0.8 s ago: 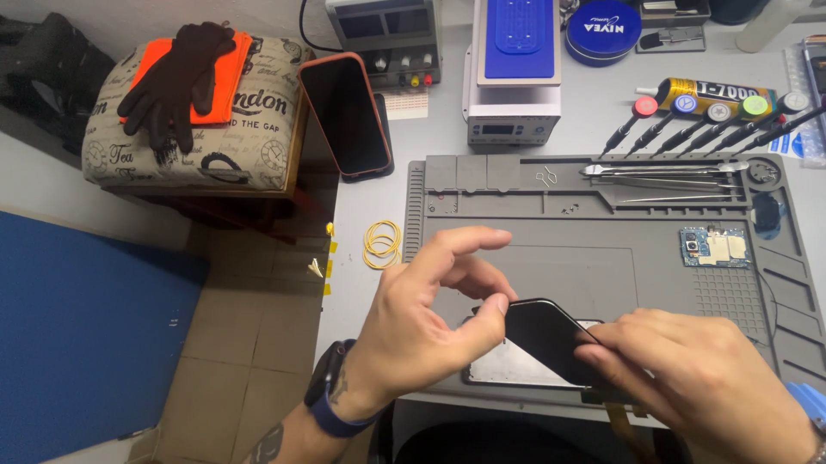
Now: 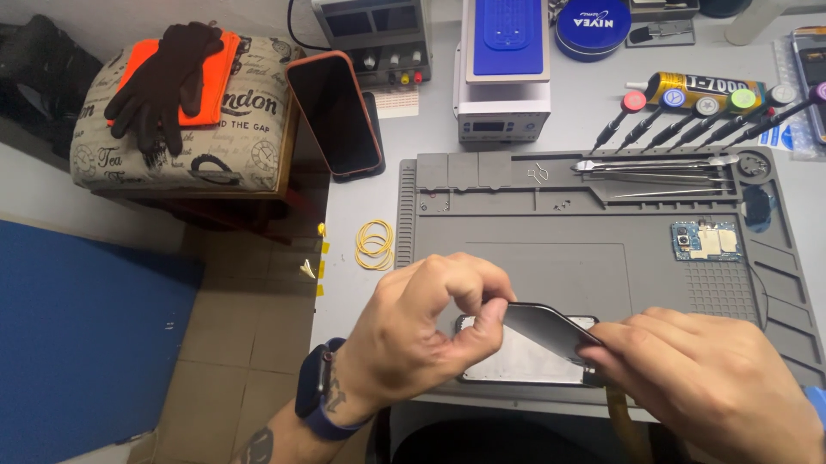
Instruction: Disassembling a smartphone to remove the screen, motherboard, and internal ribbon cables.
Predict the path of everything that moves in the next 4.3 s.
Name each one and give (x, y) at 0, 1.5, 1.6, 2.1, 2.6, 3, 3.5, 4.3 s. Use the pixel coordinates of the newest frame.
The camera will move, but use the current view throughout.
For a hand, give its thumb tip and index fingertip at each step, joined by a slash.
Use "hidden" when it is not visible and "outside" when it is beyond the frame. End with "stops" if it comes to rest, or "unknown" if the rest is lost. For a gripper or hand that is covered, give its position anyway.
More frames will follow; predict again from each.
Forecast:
black smartphone screen panel with flex cable: (568, 345) (570, 362) (575, 365) (576, 363) (577, 364) (575, 363) (579, 390) (500, 340)
left hand: (499, 302)/(470, 307) (504, 309)/(473, 283) (503, 314)/(482, 290) (507, 319)/(472, 333) (509, 318)/(472, 336) (500, 321)/(465, 331) (500, 316)/(465, 285) (486, 302)/(540, 314)
right hand: (590, 359)/(595, 340) (606, 368)/(600, 359) (604, 374)/(595, 356) (606, 378)/(603, 354) (607, 380)/(604, 356) (608, 379)/(605, 358) (620, 382)/(610, 386) (660, 191)/(667, 182)

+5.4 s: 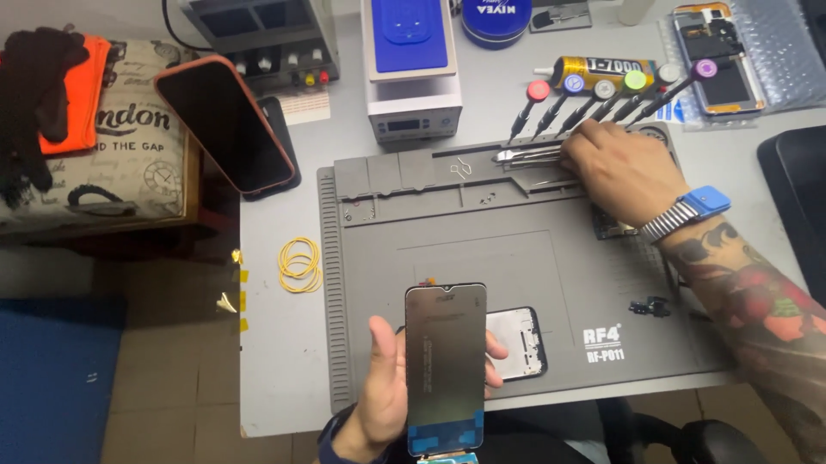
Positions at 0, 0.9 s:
right hand: (570, 158)/(576, 153) (586, 161)/(553, 140)

